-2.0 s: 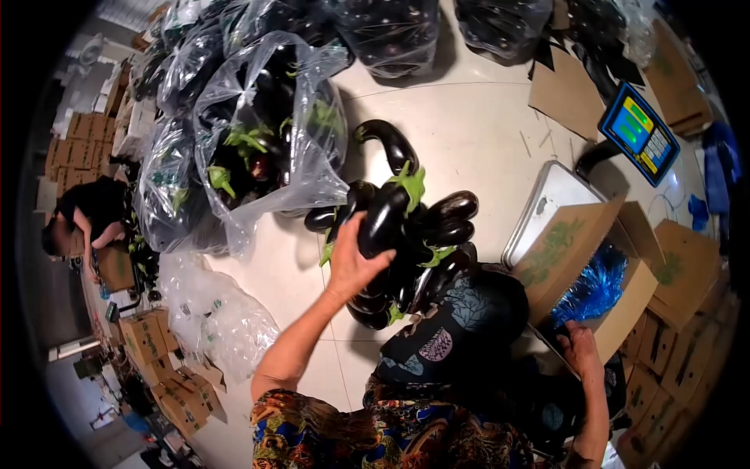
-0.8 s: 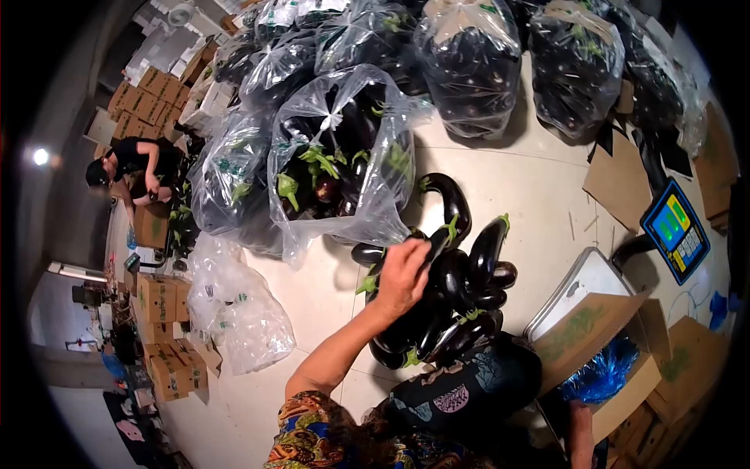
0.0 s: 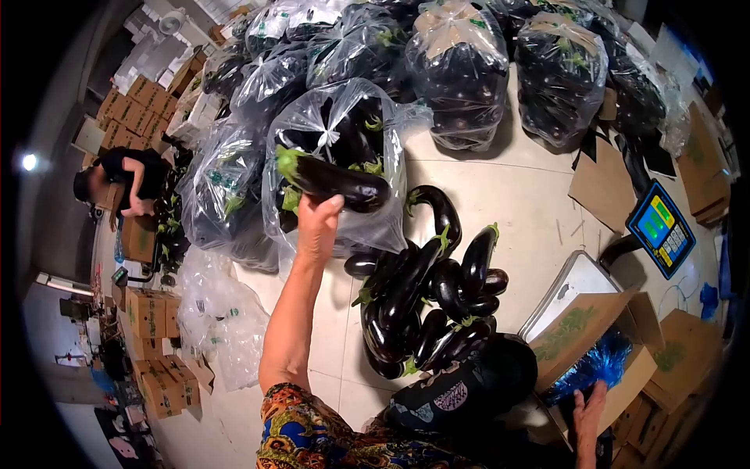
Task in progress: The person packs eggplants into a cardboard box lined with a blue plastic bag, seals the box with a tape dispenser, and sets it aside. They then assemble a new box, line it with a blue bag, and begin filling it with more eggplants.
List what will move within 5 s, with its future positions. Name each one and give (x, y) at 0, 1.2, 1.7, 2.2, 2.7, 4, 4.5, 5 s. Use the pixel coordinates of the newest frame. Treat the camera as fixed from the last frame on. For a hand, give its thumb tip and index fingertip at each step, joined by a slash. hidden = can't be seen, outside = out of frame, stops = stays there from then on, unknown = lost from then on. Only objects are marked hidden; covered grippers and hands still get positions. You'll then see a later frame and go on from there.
plump eggplant with large green cap: (334, 182) (631, 373) (631, 408) (625, 409) (630, 380) (670, 393) (657, 400) (615, 401)
blue plastic liner bag: (592, 366) (589, 375) (631, 406) (631, 409) (595, 398) (623, 405) (602, 405) (611, 414)
left hand: (335, 197)/(331, 174) (607, 412)/(640, 355) (594, 424)/(648, 380) (600, 420)/(639, 383) (641, 405)/(635, 364) (653, 435)/(678, 381) (643, 423)/(658, 392) (610, 421)/(624, 386)
right hand: (580, 397)/(595, 379) (595, 400)/(596, 397) (637, 425)/(639, 406) (632, 424)/(638, 406) (609, 459)/(618, 452) (607, 420)/(605, 395) (593, 429)/(609, 407) (565, 453)/(567, 449)

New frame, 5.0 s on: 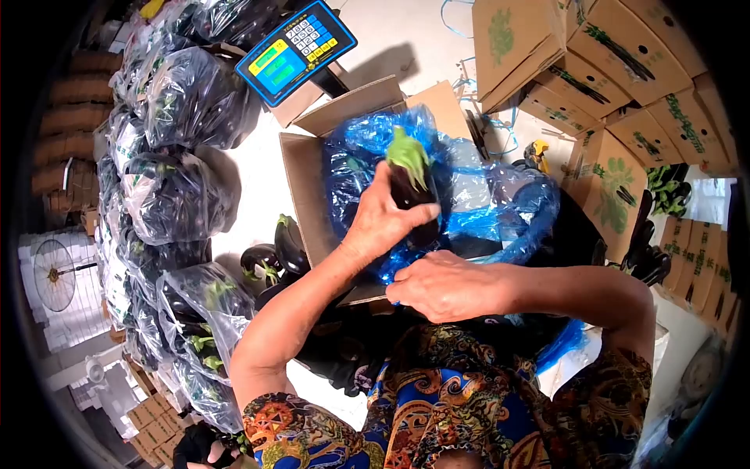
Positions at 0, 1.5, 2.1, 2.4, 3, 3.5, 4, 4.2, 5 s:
plump eggplant with large green cap: (412, 191) (373, 169) (317, 143) (366, 141) (356, 128) (370, 177) (405, 184) (404, 186) (408, 181)
blue plastic liner bag: (434, 199) (411, 187) (419, 170) (423, 161) (410, 208) (419, 210) (410, 196) (404, 198) (396, 191)
left hand: (437, 208)/(407, 165) (360, 175)/(383, 133) (339, 170)/(331, 115) (366, 171)/(368, 107) (371, 161)/(355, 88) (393, 204)/(367, 151) (431, 197)/(388, 168) (430, 207)/(375, 162) (433, 198)/(407, 154)
right hand: (418, 305)/(415, 300) (326, 85)/(325, 81) (353, 207)/(369, 190) (322, 260)/(320, 255) (409, 339)/(382, 328) (455, 289)/(449, 280) (460, 186)/(446, 161) (434, 153)/(424, 139) (454, 153)/(449, 120)

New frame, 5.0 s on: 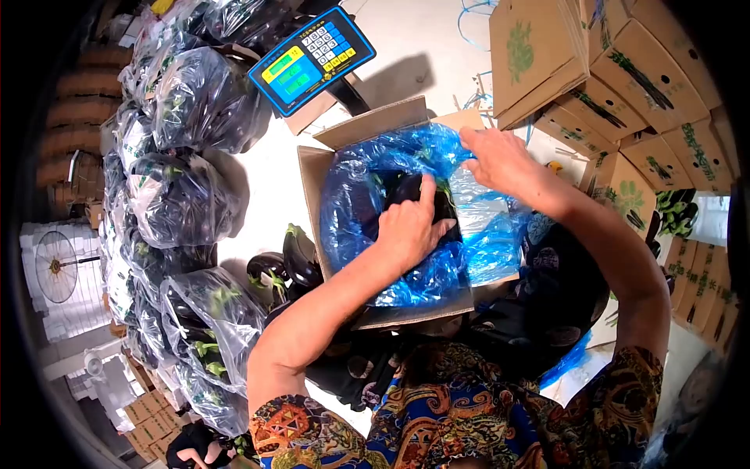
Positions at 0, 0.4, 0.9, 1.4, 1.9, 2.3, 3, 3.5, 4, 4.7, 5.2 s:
cardboard box with green print: (401, 215) (401, 215) (401, 215) (401, 215) (401, 215) (401, 215) (401, 215) (401, 215) (401, 215) (401, 215) (396, 232)
blue plastic liner bag: (412, 215) (403, 217) (399, 218) (399, 220) (388, 228) (381, 228) (361, 220) (373, 220) (361, 227) (327, 290) (327, 290)
left hand: (450, 223)/(425, 177) (417, 199)/(395, 180) (409, 201)/(395, 172) (409, 204)/(398, 181) (368, 227)/(346, 164) (378, 268)/(392, 259) (369, 172)/(371, 157) (365, 154)/(377, 141) (372, 205)/(374, 198) (347, 161)/(361, 142) (389, 207)/(381, 178)
right hand: (473, 178)/(469, 144) (439, 198)/(436, 155) (432, 206)/(445, 178) (432, 193)/(437, 176) (477, 214)/(478, 177) (397, 223)/(387, 206) (412, 242)/(409, 236) (377, 197)/(370, 190) (391, 190)/(388, 182) (378, 228)/(383, 207) (408, 346)/(395, 286)

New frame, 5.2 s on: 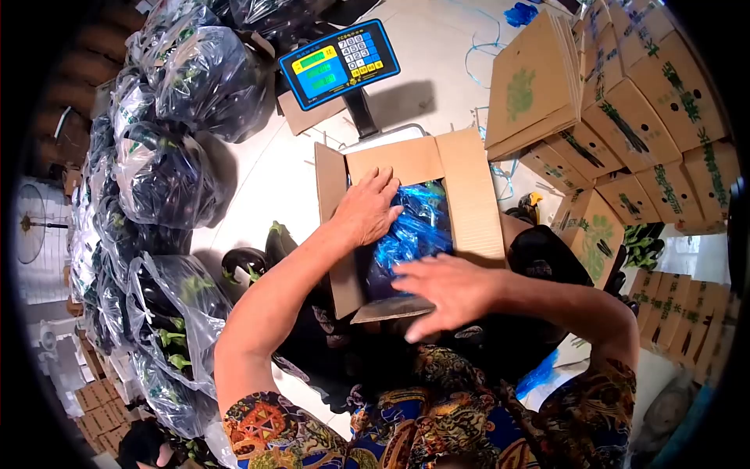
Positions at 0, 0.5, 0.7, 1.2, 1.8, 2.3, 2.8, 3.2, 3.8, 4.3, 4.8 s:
cardboard box with green print: (407, 229) (403, 224) (403, 223) (389, 229) (403, 220) (404, 223) (404, 224) (405, 222) (405, 211) (405, 216) (403, 218)
yellow tape dispenser: (529, 208) (529, 208) (529, 208) (529, 208) (529, 208) (529, 208) (529, 208) (529, 208) (523, 221) (529, 184) (431, 174)
left hand: (398, 208)/(394, 181) (422, 219)/(400, 183) (422, 218)/(400, 182) (341, 174)/(318, 136) (405, 169)/(387, 138) (399, 163)/(384, 139) (407, 164)/(393, 139) (413, 164)/(403, 135) (415, 153)/(417, 144) (421, 149)/(421, 141) (354, 143)/(381, 164)
right hand: (415, 335)/(401, 279) (441, 233)/(460, 192) (460, 219)/(474, 178) (405, 243)/(406, 206) (414, 207)/(414, 173) (407, 160)/(407, 135) (413, 168)/(414, 140) (424, 163)/(420, 136) (525, 228)/(535, 217) (537, 195)/(530, 181) (436, 214)/(441, 154)

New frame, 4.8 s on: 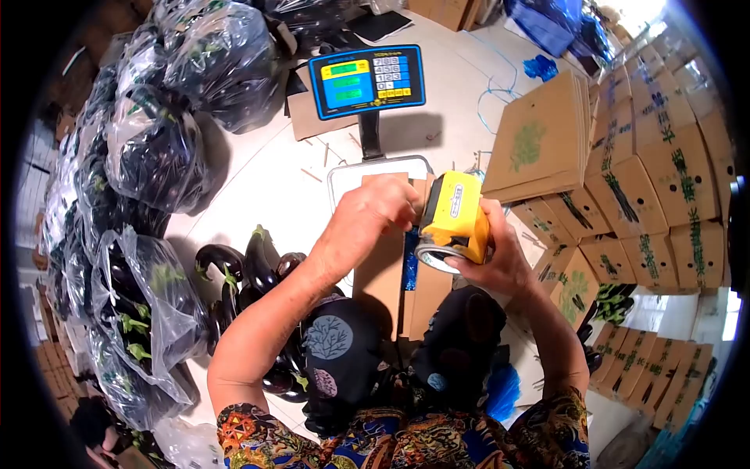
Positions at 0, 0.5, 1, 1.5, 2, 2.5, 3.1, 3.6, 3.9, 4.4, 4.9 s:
cardboard box with green print: (404, 258) (404, 258) (404, 258) (398, 246) (400, 245) (405, 251) (405, 249) (411, 239) (396, 264) (397, 243) (413, 242)
yellow tape dispenser: (454, 220) (400, 234) (413, 250) (414, 253) (412, 251) (411, 257) (438, 260) (474, 267) (467, 266) (460, 245) (488, 256)
left hand: (397, 178)/(410, 202) (360, 218)/(364, 227) (304, 232)/(307, 246) (355, 238)/(351, 243) (342, 202)/(340, 190) (451, 205)/(460, 198) (462, 201)/(456, 196) (441, 170)/(446, 162) (368, 239)/(387, 243) (357, 215)/(380, 220) (385, 227)/(377, 215)
right hand: (451, 260)/(467, 203) (408, 268)/(406, 220) (434, 267)/(429, 230) (436, 267)/(428, 229) (434, 264)/(429, 235) (442, 267)/(433, 237) (467, 273)/(463, 238) (485, 279)/(484, 248) (477, 278)/(479, 248) (476, 264)/(479, 232) (487, 274)/(495, 246)

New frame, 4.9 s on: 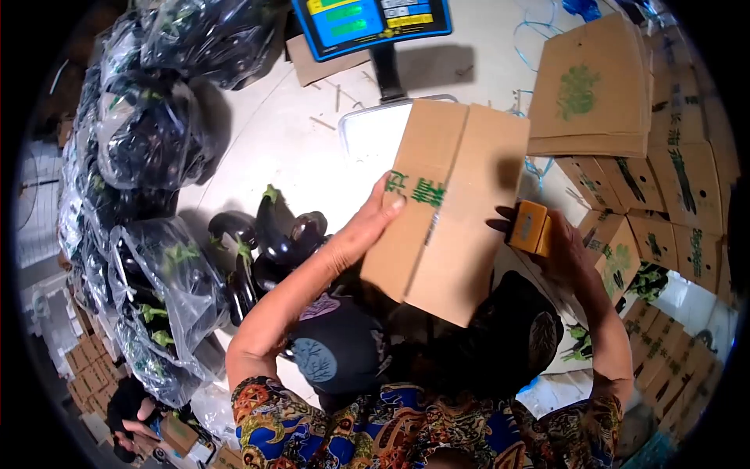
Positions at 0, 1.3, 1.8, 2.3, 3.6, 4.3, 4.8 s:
cardboard box with green print: (443, 211) (504, 224) (450, 213) (417, 195) (443, 203) (394, 181) (389, 181)
yellow tape dispenser: (532, 229) (540, 248) (521, 217) (388, 173) (505, 213) (439, 182) (512, 237)
left hand: (405, 197)/(397, 175) (522, 134)/(523, 111) (410, 178)/(435, 192) (360, 143)/(374, 140) (383, 147)/(408, 158) (349, 130)/(351, 137) (347, 129)/(343, 138)
right hand: (530, 252)/(543, 220) (540, 266)/(554, 234) (539, 247)/(553, 211) (418, 193)/(418, 159) (521, 238)/(537, 208) (460, 217)/(477, 174) (513, 255)/(527, 234)

